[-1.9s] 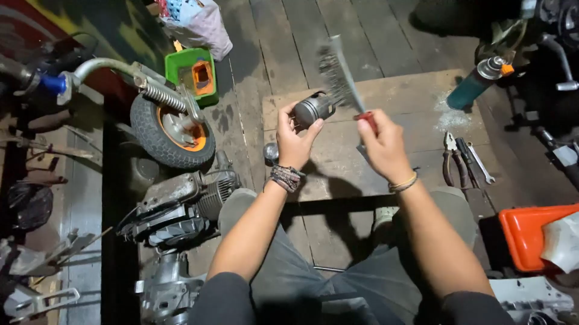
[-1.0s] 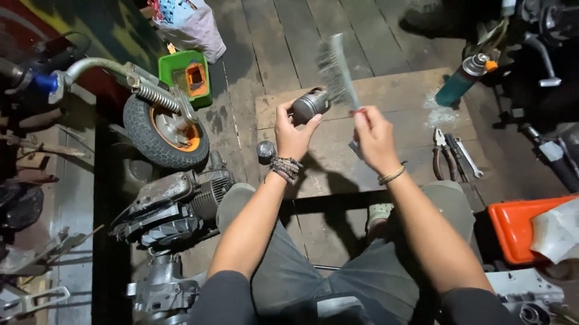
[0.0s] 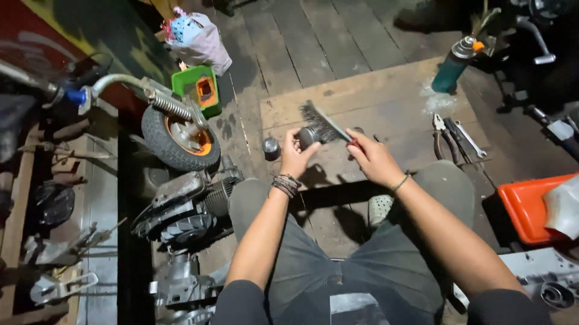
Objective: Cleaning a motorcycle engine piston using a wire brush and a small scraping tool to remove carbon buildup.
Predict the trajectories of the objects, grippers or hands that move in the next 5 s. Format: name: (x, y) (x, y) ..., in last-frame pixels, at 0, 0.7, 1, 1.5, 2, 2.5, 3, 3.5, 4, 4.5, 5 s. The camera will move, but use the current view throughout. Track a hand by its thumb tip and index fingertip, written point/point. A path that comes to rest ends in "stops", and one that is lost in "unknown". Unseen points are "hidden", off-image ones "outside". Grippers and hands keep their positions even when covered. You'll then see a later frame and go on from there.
red-handled wire brush: (330, 125) (315, 123) (339, 116) (335, 118) (330, 123) (319, 127) (319, 130) (322, 125) (331, 118) (324, 127) (342, 123)
left hand: (319, 145)/(301, 130) (309, 144)/(289, 133) (309, 146)/(289, 133) (312, 146)/(292, 135) stops
right hand: (351, 148)/(346, 132) (338, 152)/(327, 132) (357, 148)/(349, 124) (353, 151)/(344, 129) (350, 157)/(341, 137) (343, 159)/(333, 139) (342, 159)/(331, 139) (344, 156)/(334, 136) (350, 151)/(342, 129) (345, 154)/(338, 139) (362, 151)/(355, 132)

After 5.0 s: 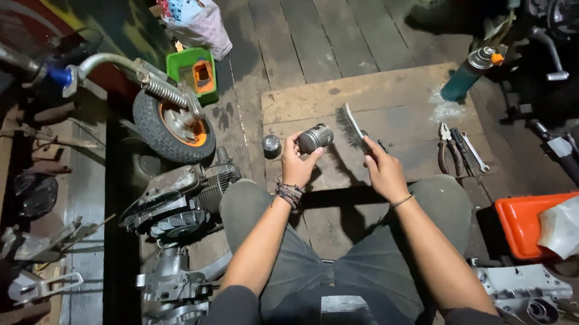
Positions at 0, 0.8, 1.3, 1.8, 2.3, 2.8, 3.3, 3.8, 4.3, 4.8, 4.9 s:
right hand: (371, 158)/(366, 137) (368, 157)/(362, 135) (370, 156)/(365, 133) (366, 157)/(359, 137) (366, 158)/(360, 136) (368, 156)/(364, 135) (367, 154)/(363, 133) (367, 156)/(362, 134) (369, 155)/(367, 133) (371, 156)/(367, 134) (359, 162)/(353, 142)

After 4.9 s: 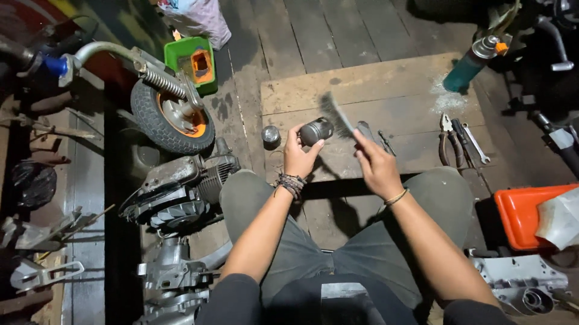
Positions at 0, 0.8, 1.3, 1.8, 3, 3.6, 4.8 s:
dark grooved metal piston: (316, 131) (314, 129) (318, 132) (318, 132) (346, 153) (348, 148) (315, 128)
red-handled wire brush: (342, 118) (354, 110) (355, 109) (350, 111) (365, 117) (369, 112) (354, 112)
left hand: (322, 142)/(303, 125) (321, 141)/(302, 124) (323, 143)/(304, 125) (324, 143)/(306, 124) (346, 168)/(339, 142) (345, 161)/(334, 143) (320, 140)/(301, 126)
right hand: (359, 152)/(353, 131) (368, 146)/(365, 124) (367, 147)/(366, 123) (366, 148)/(362, 124) (359, 150)/(370, 137) (360, 149)/(372, 133) (369, 146)/(367, 123)

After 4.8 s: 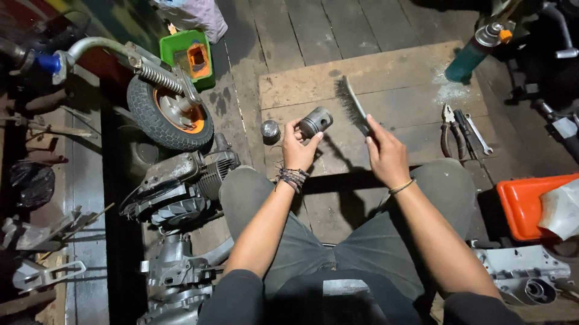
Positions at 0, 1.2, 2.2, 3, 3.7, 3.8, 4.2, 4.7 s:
red-handled wire brush: (355, 106) (344, 108) (345, 108) (333, 116) (333, 116) (325, 116) (323, 122) (326, 122)
right hand: (370, 139)/(368, 116) (364, 142)/(356, 120) (364, 142)/(357, 121) (355, 148)/(345, 129) (355, 149)/(346, 130) (351, 151)/(342, 133) stops

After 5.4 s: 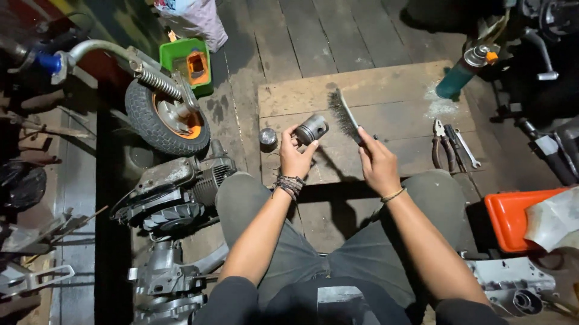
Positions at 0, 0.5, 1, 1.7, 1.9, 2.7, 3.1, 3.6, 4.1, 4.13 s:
dark grooved metal piston: (311, 129) (316, 131) (318, 131) (320, 137) (322, 133) (319, 137) (328, 137) (346, 155) (343, 152) (341, 150)
red-handled wire brush: (346, 116) (356, 113) (357, 113) (330, 124) (350, 113) (329, 124) (378, 113) (368, 116) (362, 115) (361, 115)
left hand: (315, 142)/(295, 126) (320, 146)/(300, 126) (321, 147)/(302, 126) (326, 150)/(308, 129) (324, 147)/(306, 126) (325, 148)/(308, 127) (330, 153)/(315, 129) (344, 169)/(339, 142) (340, 163)/(330, 143) (338, 160)/(327, 142)
right hand: (364, 148)/(358, 128) (370, 146)/(367, 124) (371, 147)/(368, 126) (352, 160)/(345, 142) (365, 147)/(362, 125) (351, 158)/(345, 141) (373, 142)/(381, 132) (364, 148)/(374, 137) stops

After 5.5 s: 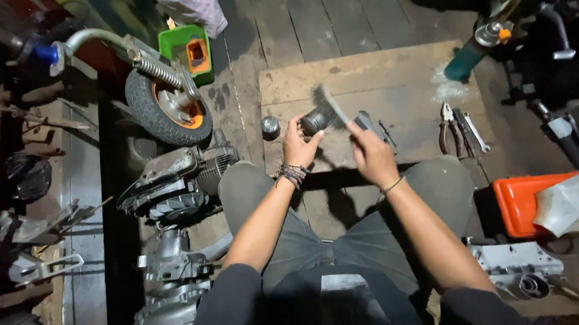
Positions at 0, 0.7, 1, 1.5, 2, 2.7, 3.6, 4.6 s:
red-handled wire brush: (334, 108) (351, 101) (347, 105) (357, 102) (354, 107) (338, 113) (335, 114) (340, 105)
right hand: (357, 146)/(348, 125) (366, 137)/(362, 114) (366, 140)/(360, 118) (370, 132)/(371, 118) (369, 132)/(365, 136) (358, 144)/(351, 121) (358, 150)/(348, 126) (361, 143)/(351, 120)

